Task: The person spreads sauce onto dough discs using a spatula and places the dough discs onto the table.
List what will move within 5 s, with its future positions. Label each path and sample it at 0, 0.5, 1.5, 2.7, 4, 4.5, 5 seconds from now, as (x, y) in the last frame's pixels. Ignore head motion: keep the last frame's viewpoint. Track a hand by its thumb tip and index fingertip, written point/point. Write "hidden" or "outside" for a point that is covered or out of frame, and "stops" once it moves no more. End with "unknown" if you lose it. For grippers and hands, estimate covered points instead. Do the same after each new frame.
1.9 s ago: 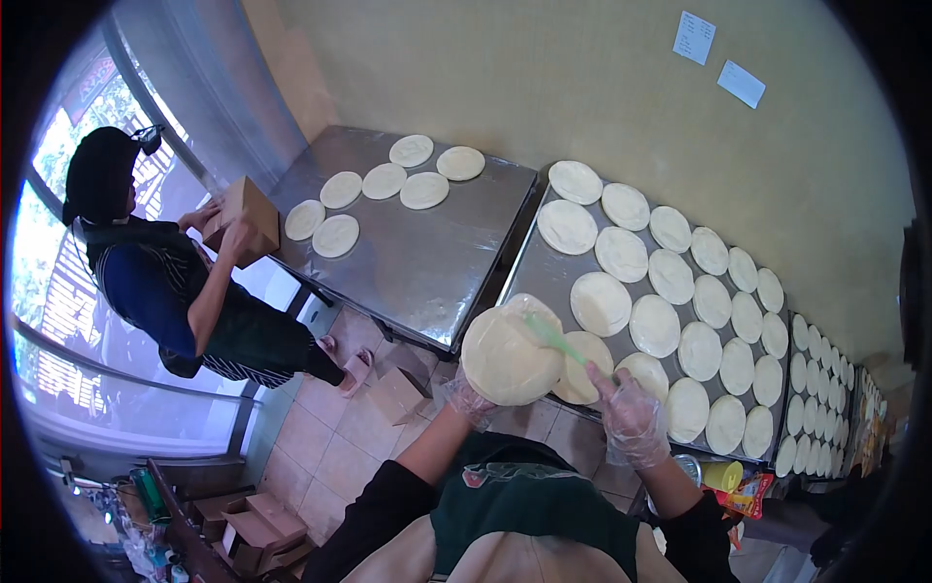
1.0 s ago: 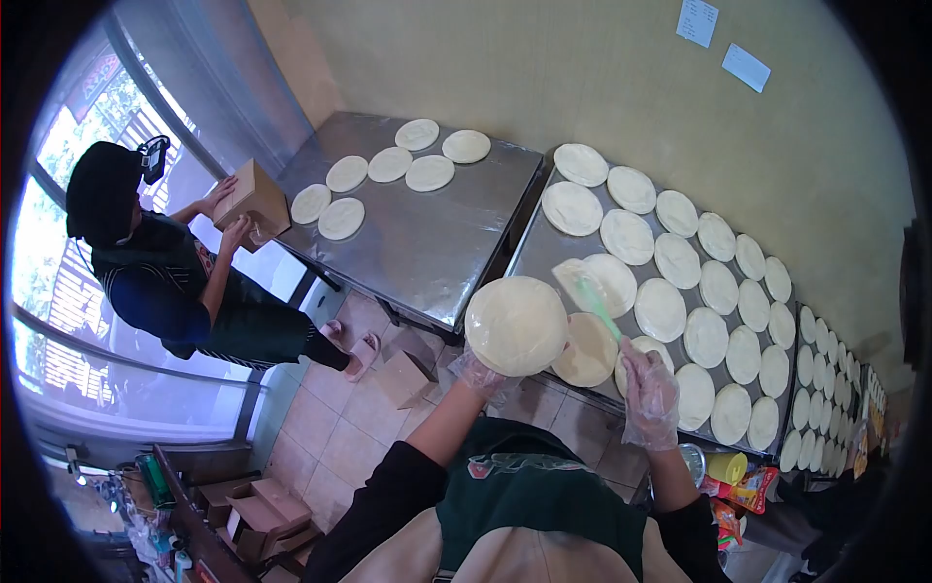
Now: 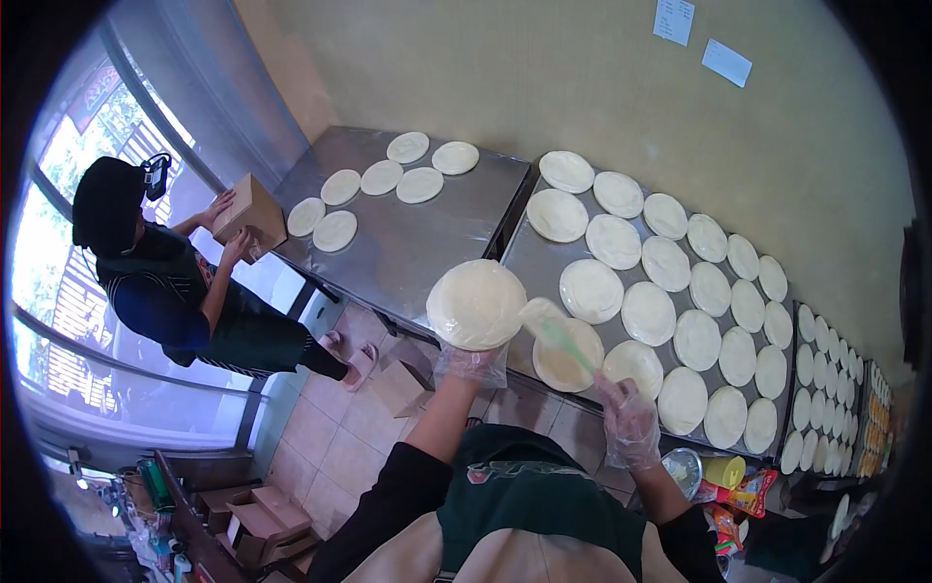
green spatula: (562, 340) (565, 303) (618, 256) (564, 247) (592, 248) (622, 309) (630, 334)
dough disc: (476, 305) (487, 307) (528, 263) stops
dough disc: (454, 157) (454, 157) (454, 157) (454, 157) (442, 194) (491, 330) (500, 324)
dough disc: (419, 185) (419, 185) (419, 185) (438, 217) stops
left hand: (449, 298)/(473, 279) (456, 299)/(481, 281) (463, 243)/(455, 245) (428, 216)/(422, 212) (398, 178)/(435, 186) (433, 291)/(482, 307) (434, 286)/(467, 293)
right hand: (605, 400)/(595, 376) (598, 362)/(596, 341) (618, 308)/(625, 296) (565, 294)/(574, 287) (586, 288)/(595, 284) (617, 367)/(625, 353) (621, 406)/(631, 390)

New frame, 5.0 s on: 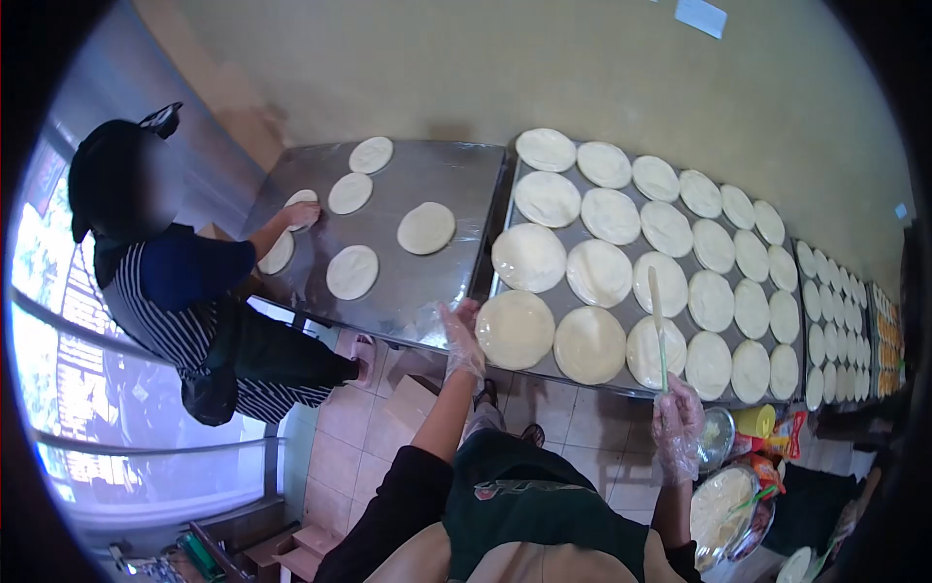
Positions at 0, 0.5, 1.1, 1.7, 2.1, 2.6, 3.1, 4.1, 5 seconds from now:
green spatula: (658, 321) (626, 269) (606, 241) (594, 227) (583, 207) (585, 214) (576, 211) (561, 190) (558, 188)
dough disc: (427, 227) (422, 225) (454, 209) stops
dough disc: (300, 208) (300, 208) (432, 170) (474, 159) stops
dough disc: (349, 192) (349, 192) (349, 192) (349, 192) (389, 206) (404, 196) stops
dough disc: (371, 154) (371, 154) (371, 154) (371, 154) (371, 154) (369, 155) (414, 160) (432, 156) (432, 156)
dough disc: (352, 271) (352, 271) (352, 271) (352, 271) (352, 271) (352, 271) (352, 271) (355, 270) (442, 265)
left hand: (435, 305)/(469, 302) (438, 248)/(393, 230) (425, 176)/(404, 177) (456, 172)/(443, 163) (384, 207)/(365, 202) (364, 162)/(341, 163) (404, 166)/(392, 162) (353, 235)/(337, 237) (424, 255)/(403, 243)
right hand: (662, 397)/(668, 378) (635, 344)/(641, 326) (604, 301)/(614, 291) (587, 282)/(599, 275) (582, 262)/(590, 254) (582, 263)/(591, 254) (577, 261)/(585, 251) (559, 248)/(568, 238) (558, 253)/(568, 241)

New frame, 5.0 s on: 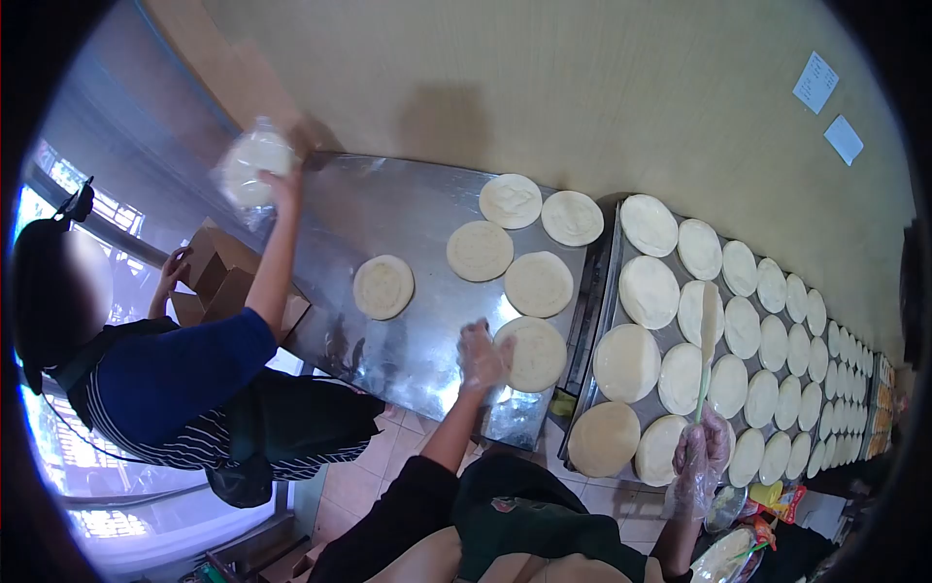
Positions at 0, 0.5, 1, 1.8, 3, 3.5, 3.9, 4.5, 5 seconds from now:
green spatula: (706, 347) (707, 344) (691, 341) (724, 360) (781, 460) outside outside (683, 579) outside
dough disc: (572, 219) (572, 219) (572, 219) (572, 219) hidden (738, 401) (720, 567) (690, 564) (694, 564)
dough disc: (383, 287) (383, 287) (419, 304) (462, 314) stops
left hand: (509, 341)/(482, 320) (483, 270)/(462, 262) (427, 297)/(391, 278) (539, 383)/(516, 333) (710, 251)/(735, 253) (733, 388)/(753, 386) (724, 540)/(731, 539) (691, 541)/(698, 545) (694, 540)/(702, 547)
right hand: (697, 427)/(702, 407) (696, 423)/(703, 402) (690, 417)/(694, 397) (712, 436)/(718, 416) (743, 517)/(752, 498) outside outside outside outside

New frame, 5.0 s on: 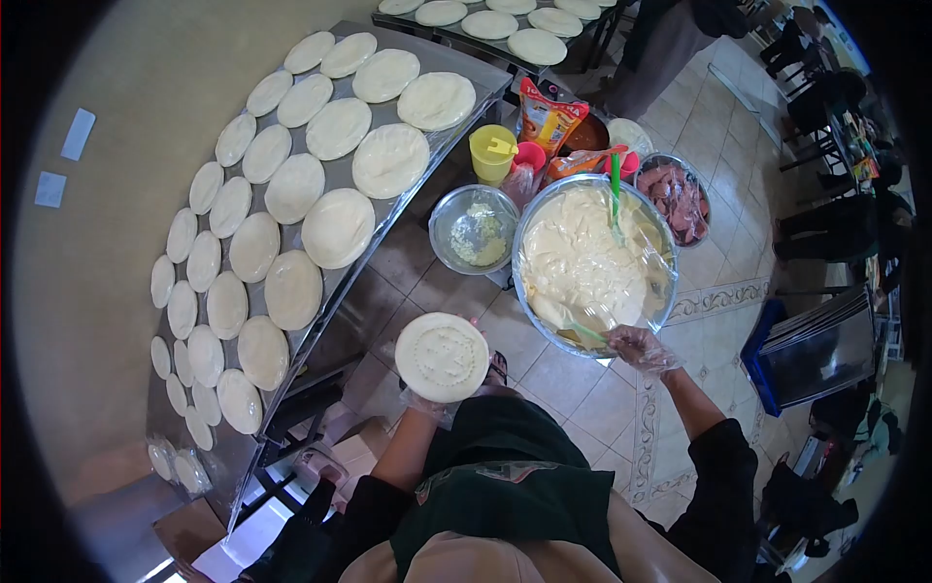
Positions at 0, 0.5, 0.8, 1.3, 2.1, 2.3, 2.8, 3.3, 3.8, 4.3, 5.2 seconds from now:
green spatula: (574, 325) (463, 328) (455, 343) (396, 395) (344, 377) (371, 345) (375, 354) (344, 371) (286, 375) (308, 387) (274, 397)
dough disc: (441, 357) (440, 326) (391, 361) (303, 413) (269, 397) (262, 404) (266, 406) (317, 395) (299, 423) (241, 456) (239, 443)
left hand: (420, 334)/(456, 317) (423, 302)/(459, 282) (381, 328)/(414, 302) (316, 368)/(333, 338) (315, 366)/(308, 333) (303, 373)/(301, 331) (276, 363)/(302, 328) (328, 359)/(347, 334) (311, 371)/(325, 351) (267, 393)/(289, 355) (256, 392)/(266, 359)
right hand: (611, 342)/(603, 342) (523, 385)/(512, 368) (516, 375)/(500, 363) (479, 409)/(453, 400) (438, 404)/(405, 394) (459, 385)/(417, 376) (472, 391)/(432, 383) (438, 374)/(396, 366) (378, 380)/(325, 379) (397, 401)/(345, 406) (337, 427)/(314, 416)

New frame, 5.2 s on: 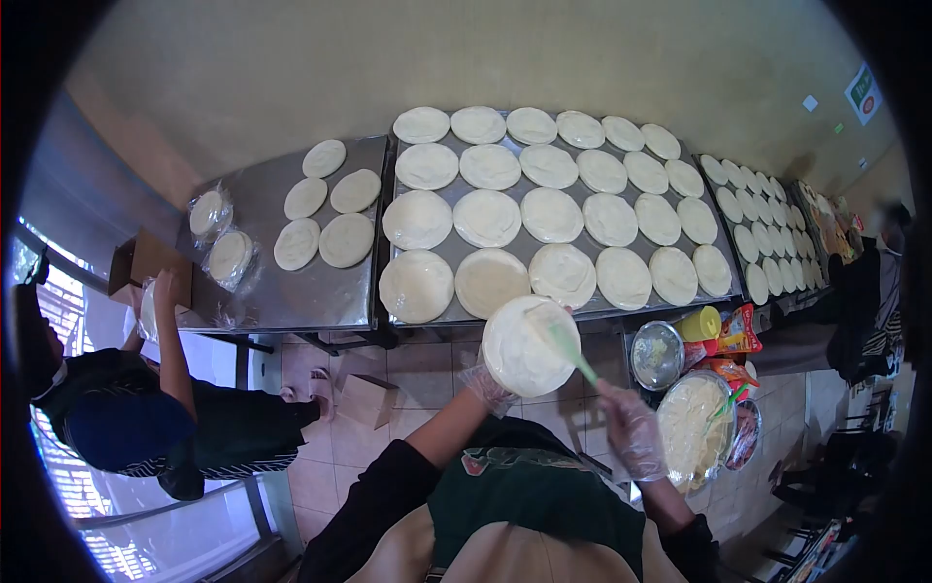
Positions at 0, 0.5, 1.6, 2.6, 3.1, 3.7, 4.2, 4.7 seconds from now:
green spatula: (564, 341) (493, 367) (450, 329) (483, 277) (475, 306) (411, 260) (364, 177) (398, 153)
dough disc: (530, 345) (510, 348) (476, 341) (387, 294) (377, 293) (367, 307) (325, 238) (350, 159)
left hand: (517, 315)/(551, 305) (497, 312)/(538, 305) (458, 303)/(504, 309) (356, 292)/(378, 263) (350, 296)/(370, 267) (332, 305)/(352, 281) (291, 236)/(310, 215) (339, 160)/(350, 148)
right hand: (606, 405)/(603, 385) (561, 419)/(553, 405) (553, 372)/(511, 345) (555, 341)/(539, 314) (549, 361)/(530, 341) (484, 304)/(464, 283) (405, 204)/(394, 189) (418, 194)/(414, 174)

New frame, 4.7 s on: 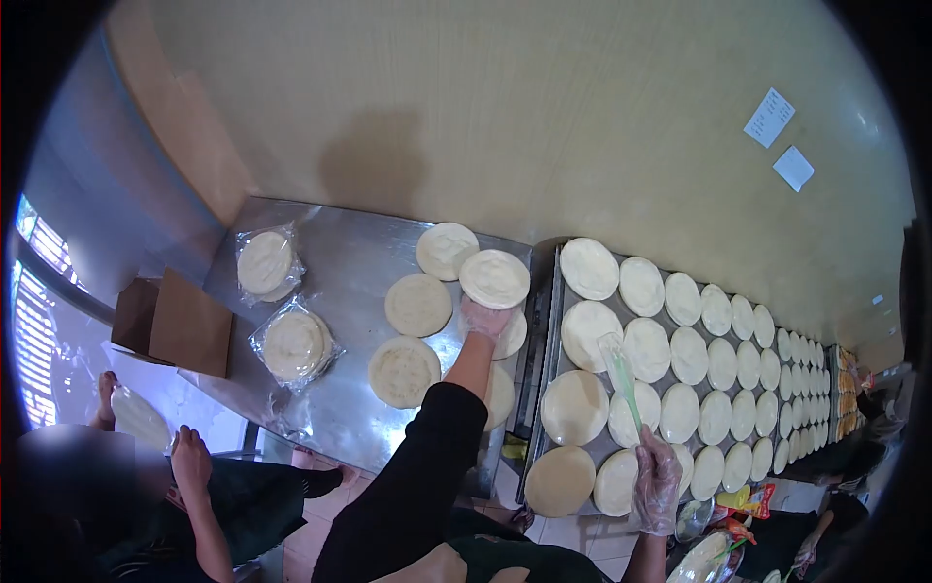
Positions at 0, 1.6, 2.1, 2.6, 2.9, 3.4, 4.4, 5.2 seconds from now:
green spatula: (622, 377) (779, 478) outside outside outside outside (678, 572) (618, 540)
dough disc: (494, 278) (504, 262) stops
dough disc: (446, 251) (456, 282) (674, 545) outside (653, 580) (647, 576) (659, 561) (581, 544)
left hand: (488, 284)/(498, 264) (403, 291)/(444, 288) (678, 534)/(697, 529) (663, 568)/(675, 569) (660, 565)/(673, 565) (653, 561)/(664, 564) (659, 545)/(679, 542) (577, 539)/(600, 508)
right hand: (639, 451)/(645, 431) (738, 527)/(742, 507) outside outside outside outside outside (637, 574)/(639, 567)

